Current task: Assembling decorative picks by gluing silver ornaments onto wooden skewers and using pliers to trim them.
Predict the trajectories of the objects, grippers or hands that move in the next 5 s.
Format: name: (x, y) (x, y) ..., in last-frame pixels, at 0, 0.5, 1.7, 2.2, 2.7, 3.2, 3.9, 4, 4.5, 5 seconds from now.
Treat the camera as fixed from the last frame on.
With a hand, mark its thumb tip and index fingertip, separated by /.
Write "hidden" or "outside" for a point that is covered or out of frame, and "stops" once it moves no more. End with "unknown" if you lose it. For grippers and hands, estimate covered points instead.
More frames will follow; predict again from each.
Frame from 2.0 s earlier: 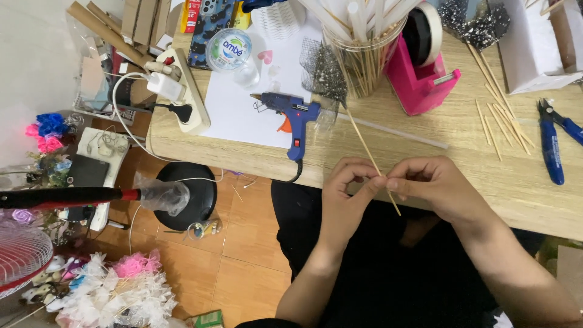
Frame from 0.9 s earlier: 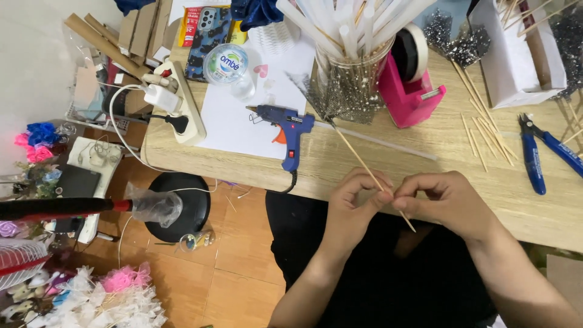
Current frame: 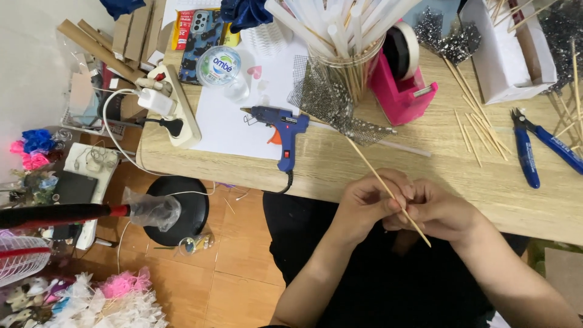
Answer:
long skewer with speckled black mesh: (351, 141) (355, 128) (323, 143) (341, 165) (406, 185) (438, 151) outside outside hidden hidden
left hand: (399, 202)/(405, 200) (400, 192)/(400, 193) (399, 182)/(393, 189) (415, 186)/(413, 192) (452, 229)/(453, 232) (469, 231)/(463, 228) (503, 192)/(497, 145) (470, 175)/(472, 164) (453, 172)/(449, 175) (443, 168)/(450, 157)
right hand: (399, 213)/(399, 216) (404, 202)/(408, 205) (423, 205)/(438, 206) (431, 192)/(434, 196) (433, 235)/(431, 234) (446, 240)/(445, 238) (542, 193)/(551, 185) outside outside (461, 170)/(457, 158)

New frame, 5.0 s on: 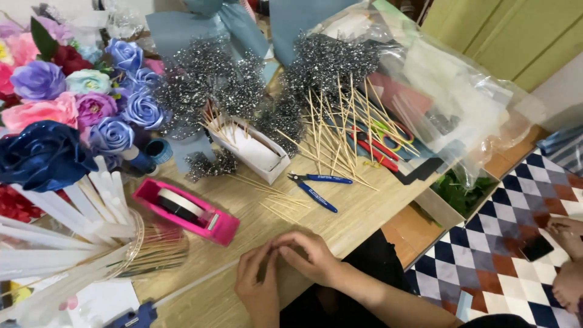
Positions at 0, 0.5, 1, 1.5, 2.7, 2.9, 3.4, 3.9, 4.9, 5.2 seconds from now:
short skewer with speckled black mesh: (231, 173) (231, 173) (231, 173) (231, 173) (255, 210) (256, 224) (262, 263) outside (230, 296) outside
left hand: (275, 252)/(270, 243) (263, 260)/(262, 248) (259, 258)/(264, 264) (254, 257)/(254, 242) (255, 234)/(257, 227) (257, 242)/(259, 244) (267, 258)/(266, 256) (232, 322)/(234, 327) (244, 309)/(245, 298) outside
right hand: (280, 250)/(273, 243) (275, 257)/(263, 234) (297, 208)/(294, 198) (289, 194)/(292, 191) (313, 254)/(313, 254) (311, 263)/(311, 263) (313, 267)/(318, 270) outside (279, 297)/(277, 300) outside/(291, 304)

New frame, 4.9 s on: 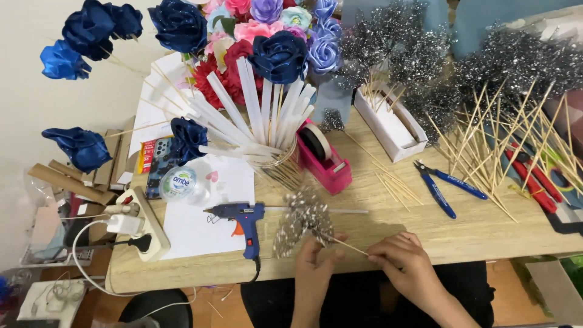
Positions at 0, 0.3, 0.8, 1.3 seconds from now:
short skewer with speckled black mesh: (323, 235) (280, 262) (266, 237) (264, 233)
left hand: (340, 248)/(343, 241) (318, 252)/(319, 256) (312, 244)/(313, 245) (305, 232)/(308, 231)
right hand: (370, 258)/(368, 259) (400, 288)/(401, 262) (385, 231)/(386, 229) (359, 219)/(361, 216)

